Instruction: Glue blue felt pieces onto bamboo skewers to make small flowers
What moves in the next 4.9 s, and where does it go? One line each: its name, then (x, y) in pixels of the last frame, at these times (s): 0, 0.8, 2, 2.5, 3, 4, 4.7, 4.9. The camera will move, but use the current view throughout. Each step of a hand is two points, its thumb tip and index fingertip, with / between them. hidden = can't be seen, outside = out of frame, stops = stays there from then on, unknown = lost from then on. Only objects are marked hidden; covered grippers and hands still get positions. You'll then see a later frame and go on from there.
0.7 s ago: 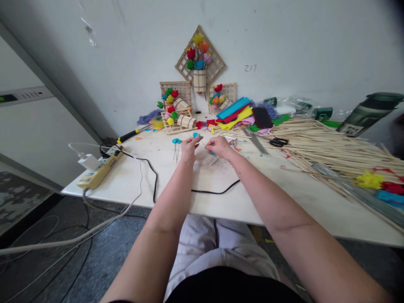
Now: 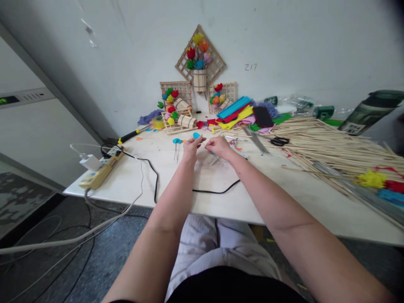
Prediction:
blue felt flower on skewer: (196, 136) (198, 137) (187, 137) (189, 128) (182, 123) (180, 140) stops
left hand: (202, 135)/(202, 139) (198, 134)/(198, 138) (192, 133)/(193, 137) (202, 135)/(202, 140) (199, 134)/(198, 138) (182, 147)/(180, 145) (207, 139)/(209, 142) (206, 136)/(209, 141)
right hand: (207, 148)/(206, 149) (207, 148)/(206, 150) (208, 149)/(208, 152) (207, 147)/(207, 150) (208, 144)/(209, 149) (220, 152)/(215, 152) (219, 139)/(213, 136) (214, 140)/(208, 139)

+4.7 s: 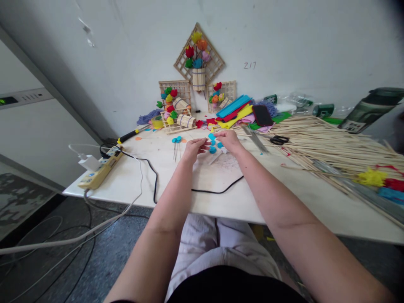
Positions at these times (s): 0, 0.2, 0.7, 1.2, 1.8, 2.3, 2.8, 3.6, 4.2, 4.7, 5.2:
blue felt flower head: (211, 136) (207, 137) (203, 140) (209, 139) (211, 141) (211, 141) (209, 136) (203, 132) (218, 144) (221, 147) (221, 147)
left hand: (206, 139)/(208, 141) (205, 136)/(209, 140) (204, 139)/(204, 141) (213, 142)/(211, 144) (213, 142)/(210, 144) (213, 142)/(209, 144) (210, 140)/(208, 142) (205, 135)/(203, 137) (218, 147)/(216, 148) (220, 150)/(219, 151) (220, 151)/(218, 151)
right hand: (218, 138)/(212, 135) (214, 140)/(208, 138) (210, 144)/(205, 145) (210, 138)/(210, 140) (249, 138)/(247, 137) (254, 139)/(252, 139) (249, 131)/(247, 132) (210, 144)/(209, 146) (213, 133)/(214, 136) stops

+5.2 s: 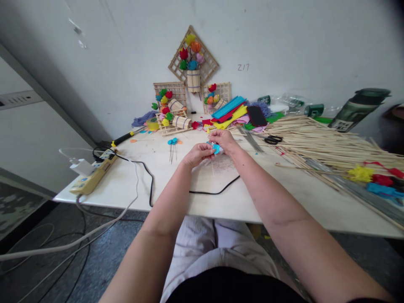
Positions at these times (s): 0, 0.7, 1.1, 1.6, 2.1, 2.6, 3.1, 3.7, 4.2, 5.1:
blue felt flower head: (217, 148) (212, 143) (200, 135) (195, 135) (191, 134) (191, 134) (190, 134) (190, 133) (203, 137) (208, 138)
left hand: (215, 152)/(214, 152) (211, 146)/(209, 147) (201, 138)/(199, 140) (197, 137)/(197, 138) (193, 137)/(193, 137) (192, 137)/(192, 137) (193, 137)/(193, 137) (193, 136)/(192, 137) (203, 141)/(203, 141) (211, 142)/(209, 145)
right hand: (208, 137)/(210, 137) (209, 133)/(210, 136) (203, 148)/(204, 149) (204, 145)/(206, 146) (203, 152)/(205, 151) (204, 154)/(205, 153) (203, 155)/(205, 154) (202, 155)/(204, 155) (204, 133)/(206, 139) (207, 135)/(210, 137)

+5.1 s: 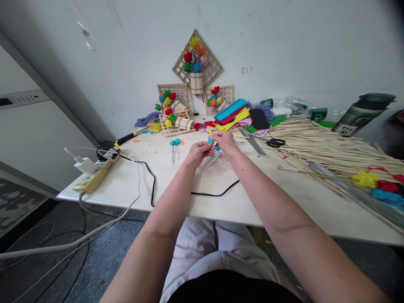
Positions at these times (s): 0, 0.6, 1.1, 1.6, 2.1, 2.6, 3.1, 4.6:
blue felt flower head: (210, 140) (197, 134) (197, 135) (194, 135) (192, 135) (195, 136) stops
white hot glue gun: (218, 155) (218, 155) (218, 155) (226, 151) (228, 138) (222, 130) (214, 133) (216, 132)
left hand: (214, 144)/(211, 147) (200, 138)/(199, 139) (199, 138)/(198, 139) (197, 138)/(196, 139) (196, 138)/(194, 140) (198, 139)/(197, 141) stops
right hand: (210, 136)/(212, 139) (229, 136)/(227, 139) (240, 143)/(243, 144) (227, 159)/(231, 150) (232, 145)/(234, 139) (219, 139)/(217, 139) (211, 142)/(214, 146) (211, 142)/(216, 147)

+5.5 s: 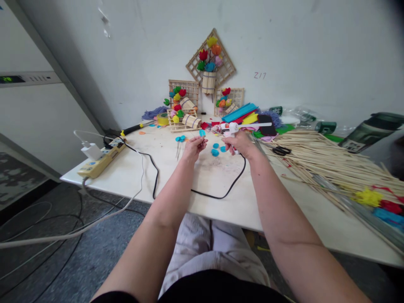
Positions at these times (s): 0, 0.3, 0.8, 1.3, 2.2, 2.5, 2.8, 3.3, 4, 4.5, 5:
white hot glue gun: (233, 130) (236, 133) (230, 147) (231, 152) (226, 153) stops
left hand: (205, 137)/(204, 138) (205, 137)/(204, 138) (200, 135)/(199, 136) (204, 136)/(203, 137) (212, 139)/(210, 142) (212, 139)/(211, 142) (212, 140)/(211, 142) (212, 139)/(212, 142) (213, 140)/(212, 142) (210, 138)/(208, 140) (210, 138)/(208, 140)
right hand: (223, 140)/(225, 144) (227, 140)/(236, 140) (231, 151)/(234, 149) (231, 157)/(237, 153) (210, 135)/(212, 137) (212, 136)/(213, 137) (212, 137)/(213, 138) (213, 138)/(213, 138) (212, 138)/(213, 137) (218, 134)/(216, 133) (257, 139)/(254, 138)

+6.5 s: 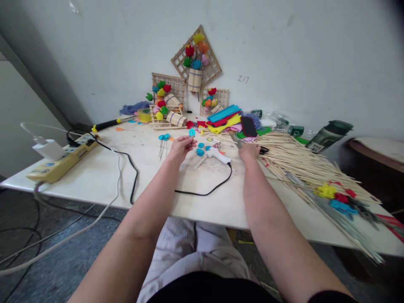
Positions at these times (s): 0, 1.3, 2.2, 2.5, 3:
blue felt flower head: (192, 133) (190, 130) (184, 127) stops
left hand: (194, 138)/(193, 138) (193, 135)/(191, 137) (187, 132)/(185, 133) stops
right hand: (243, 148)/(244, 149) (236, 126)/(235, 126) (216, 136)/(215, 137) (219, 131)/(219, 135) (206, 130)/(206, 129)

